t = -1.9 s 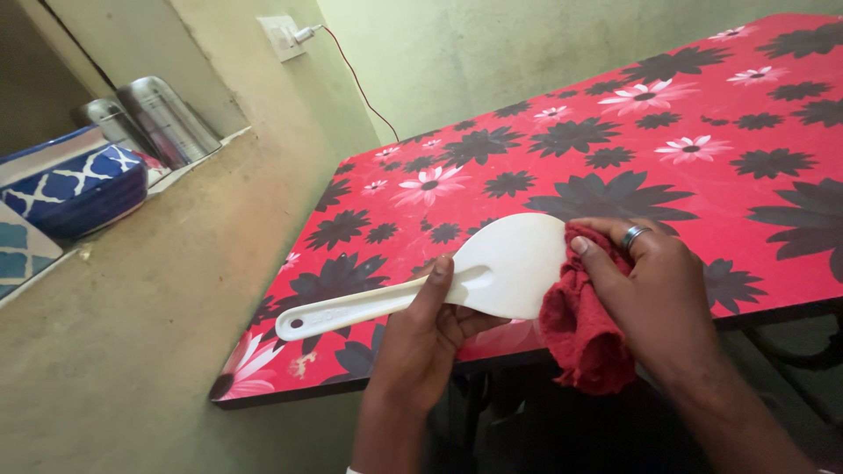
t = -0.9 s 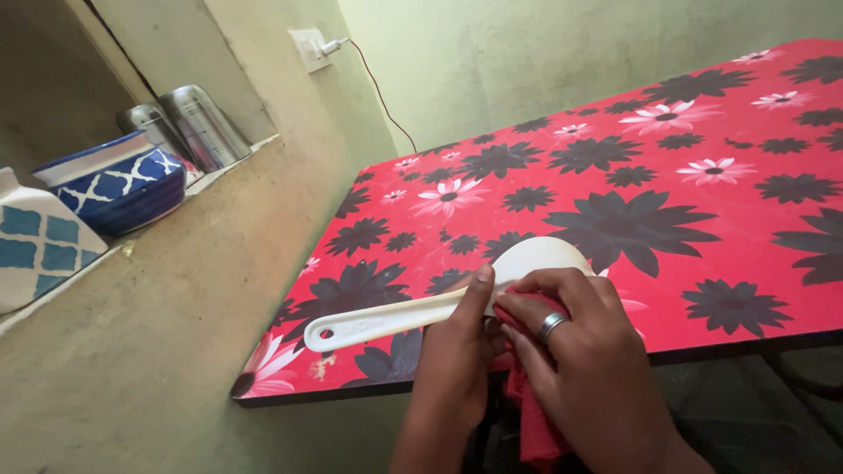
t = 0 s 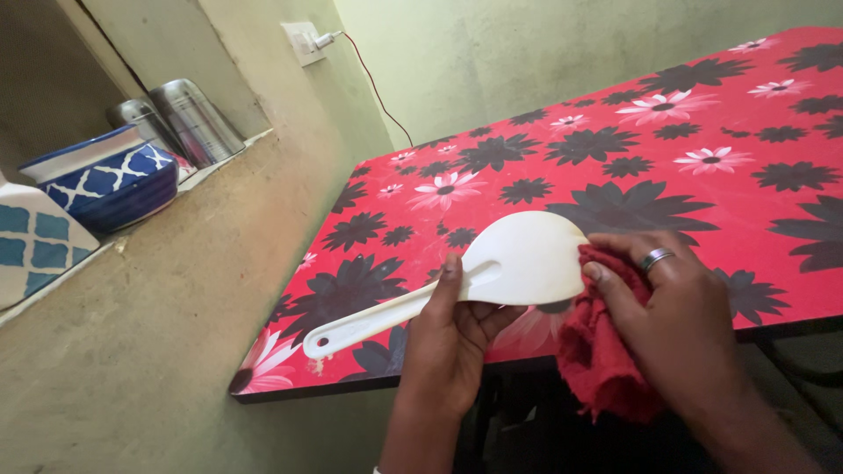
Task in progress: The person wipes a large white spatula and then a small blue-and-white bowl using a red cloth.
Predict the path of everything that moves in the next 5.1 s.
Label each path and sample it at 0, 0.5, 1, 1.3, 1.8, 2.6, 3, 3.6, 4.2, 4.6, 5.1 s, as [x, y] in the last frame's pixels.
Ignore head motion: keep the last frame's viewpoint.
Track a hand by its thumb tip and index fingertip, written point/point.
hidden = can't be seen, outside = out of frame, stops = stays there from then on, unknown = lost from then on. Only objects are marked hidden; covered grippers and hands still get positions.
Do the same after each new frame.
white spatula with pink patterned handle: [462, 282] [467, 281] [463, 290] [457, 294] [453, 296] [456, 297] [458, 298] [463, 301] [461, 303] [457, 290] [454, 289]
red cloth: [601, 345] [610, 341] [583, 362] [548, 377] [522, 385] [590, 353] [615, 345] [617, 336] [632, 349] [637, 402] [563, 419]
left hand: [448, 262]/[488, 260] [448, 262]/[490, 260] [462, 263]/[501, 262] [476, 264]/[508, 263] [479, 267]/[499, 266] [479, 270]/[511, 267] [482, 269]/[513, 274] [487, 275]/[523, 275] [516, 298]/[529, 283] [488, 284]/[489, 264] [473, 281]/[483, 255]
right hand: [589, 269]/[596, 242] [603, 267]/[607, 245] [573, 285]/[573, 258] [532, 308]/[529, 279] [504, 315]/[500, 281] [590, 274]/[594, 259] [613, 265]/[615, 255] [620, 257]/[625, 231] [620, 268]/[609, 246] [587, 316]/[576, 306] [519, 341]/[520, 323]

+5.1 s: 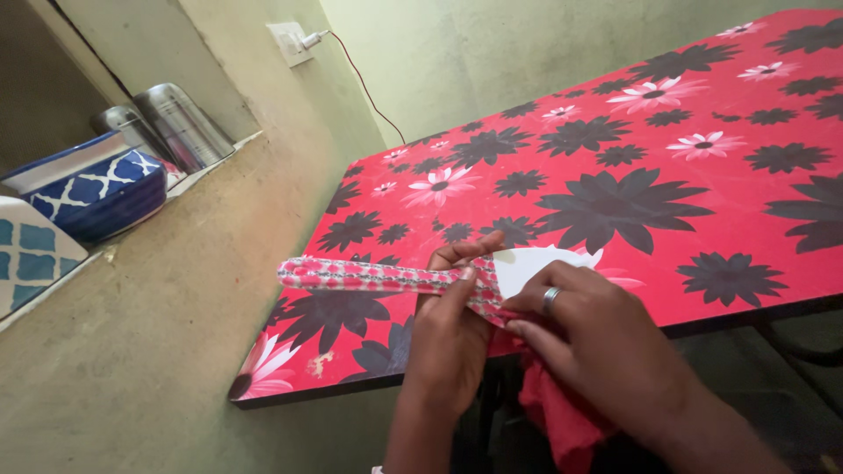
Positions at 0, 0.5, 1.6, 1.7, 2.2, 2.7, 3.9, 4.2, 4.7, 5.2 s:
white spatula with pink patterned handle: [445, 280] [454, 284] [467, 284] stops
red cloth: [560, 406] [607, 354] [612, 341] [615, 335] [559, 333] [532, 348] [604, 326] [598, 330] [558, 353] [571, 373]
left hand: [464, 272]/[473, 245] [487, 277]/[493, 240] [503, 277]/[507, 239] [506, 280]/[511, 237] [506, 282]/[506, 241] [501, 278]/[502, 238] [510, 279]/[507, 244] stops
right hand: [513, 329]/[513, 311] [576, 280]/[589, 264] [590, 268]/[598, 253] [599, 263]/[603, 241] [543, 258]/[544, 243] [514, 275]/[506, 247] [593, 260]/[600, 242] [582, 265]/[584, 250] [541, 281]/[539, 262] [542, 293]/[541, 273]

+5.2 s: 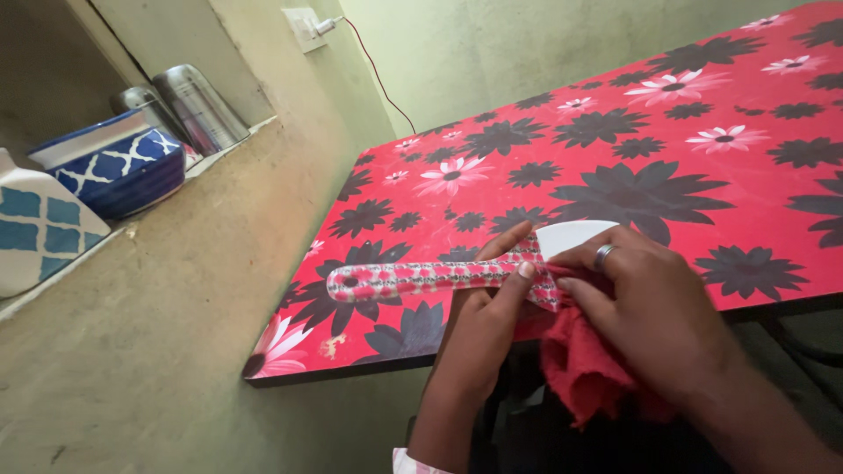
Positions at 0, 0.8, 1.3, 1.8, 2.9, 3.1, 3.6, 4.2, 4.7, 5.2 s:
white spatula with pink patterned handle: [485, 273] [499, 271] [512, 270] [586, 243] [639, 229] [627, 224] [617, 227] [654, 210] [589, 241] [602, 231]
red cloth: [589, 361] [625, 336] [605, 345] [681, 309] [547, 333] [527, 334] [508, 351] [573, 320] [634, 309] [650, 296]
left hand: [529, 266]/[531, 232] [541, 267]/[529, 230] [506, 247]/[505, 222] [450, 238]/[480, 225] [480, 250]/[506, 235] [483, 246]/[499, 243] [450, 242]/[494, 259] [470, 245]/[510, 244] [469, 242]/[514, 250] [522, 253]/[520, 228]
right hand: [561, 281]/[560, 260] [609, 274]/[622, 260] [579, 279]/[591, 270] [668, 249]/[667, 237] [536, 258]/[531, 235] [509, 255]/[506, 236] [480, 262]/[476, 242] [541, 240]/[539, 227] [600, 235]/[602, 229] [622, 223]/[624, 216]

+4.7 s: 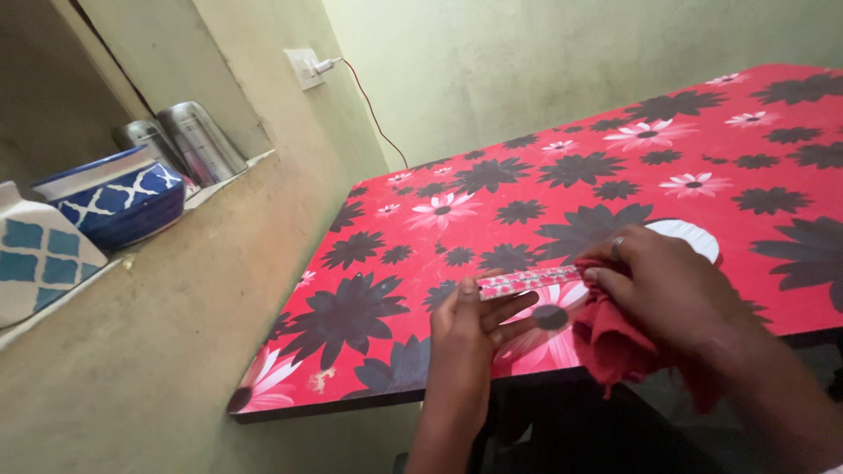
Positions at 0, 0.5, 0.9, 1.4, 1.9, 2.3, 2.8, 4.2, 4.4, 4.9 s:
white spatula with pink patterned handle: [573, 274] [585, 265] [607, 264] [601, 262] [580, 259] [607, 234] [597, 247] [580, 269] [592, 262] [600, 259]
red cloth: [616, 340] [632, 327] [665, 325] [646, 317] [614, 328] [572, 355] [553, 387] [615, 334] [628, 323] [637, 320]
left hand: [461, 274]/[503, 282] [510, 286]/[508, 261] [544, 303]/[537, 282] [480, 273]/[502, 293] [477, 273]/[516, 291] [467, 273]/[520, 292] [480, 279]/[519, 309] [508, 282]/[527, 315] stops
right hand: [583, 268]/[585, 263] [603, 257]/[605, 250] [646, 257]/[643, 250] [634, 245]/[634, 224] [601, 260]/[596, 242] [551, 283]/[546, 261] [524, 306]/[516, 281] [596, 266]/[599, 251] [612, 255]/[617, 244] [621, 252]/[624, 239]

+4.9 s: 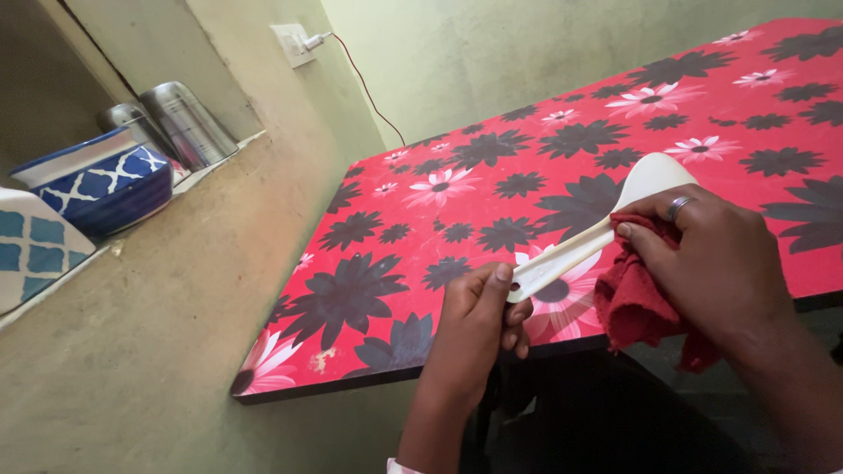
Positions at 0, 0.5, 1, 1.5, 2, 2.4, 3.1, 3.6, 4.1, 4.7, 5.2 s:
white spatula with pink patterned handle: [601, 234] [619, 210] [608, 219] [595, 225] [542, 204] [478, 194] [410, 191] [422, 180] [422, 182] [405, 180] [405, 180]
red cloth: [639, 298] [613, 320] [571, 358] [560, 378] [555, 344] [531, 309] [455, 264] [448, 253] [450, 253] [457, 264] [412, 283]
left hand: [506, 261]/[526, 295] [505, 262]/[529, 289] [502, 261]/[525, 290] [502, 265]/[531, 284] [483, 259]/[516, 266] [451, 255]/[458, 240] [422, 223]/[414, 224] [427, 210]/[425, 217] [425, 219]/[428, 214] [426, 223]/[423, 224] [370, 235]/[368, 225]
right hand: [623, 228]/[626, 213] [592, 246]/[596, 234] [544, 279]/[546, 259] [525, 295]/[520, 272] [509, 278]/[486, 233] [466, 258]/[454, 232] [433, 226]/[429, 227] [431, 220]/[433, 211] [431, 213]/[434, 207] [428, 219]/[428, 213] [366, 223]/[361, 216]

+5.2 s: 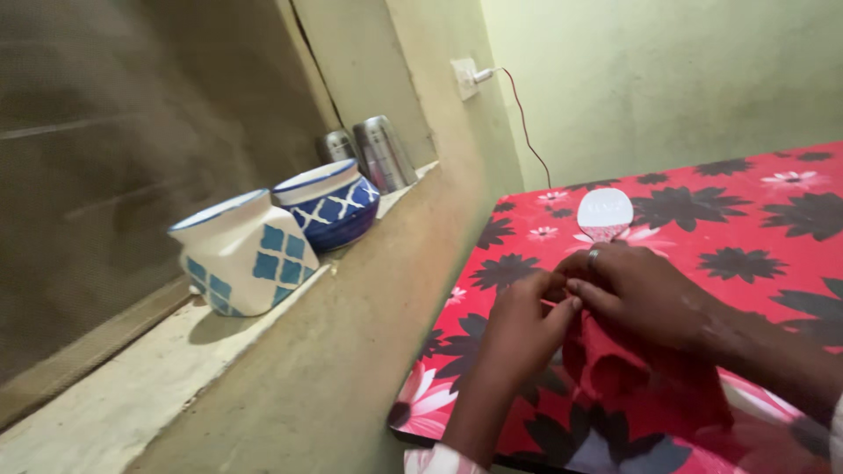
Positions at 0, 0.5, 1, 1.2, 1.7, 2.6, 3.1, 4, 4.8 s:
red cloth: [619, 365] [535, 357] [438, 339] [391, 336] [371, 325] [372, 340] [504, 364] outside outside
white ceramic bowl with teal diamond pattern: [245, 255] [245, 255] [245, 255] [245, 255] [265, 245] [277, 256] [335, 252] [801, 371] outside
left hand: [576, 300]/[566, 285] [488, 307]/[479, 280] [349, 282]/[324, 253] [288, 258]/[231, 224] [291, 256]/[184, 224] [289, 261]/[197, 243] [348, 277]/[250, 218] outside/[827, 330] outside
right hand: [572, 285]/[559, 273] [478, 283]/[469, 264] [389, 282]/[376, 245] [337, 280]/[324, 236] [312, 276]/[311, 233] [331, 281]/[338, 259] [467, 285]/[445, 259] outside outside

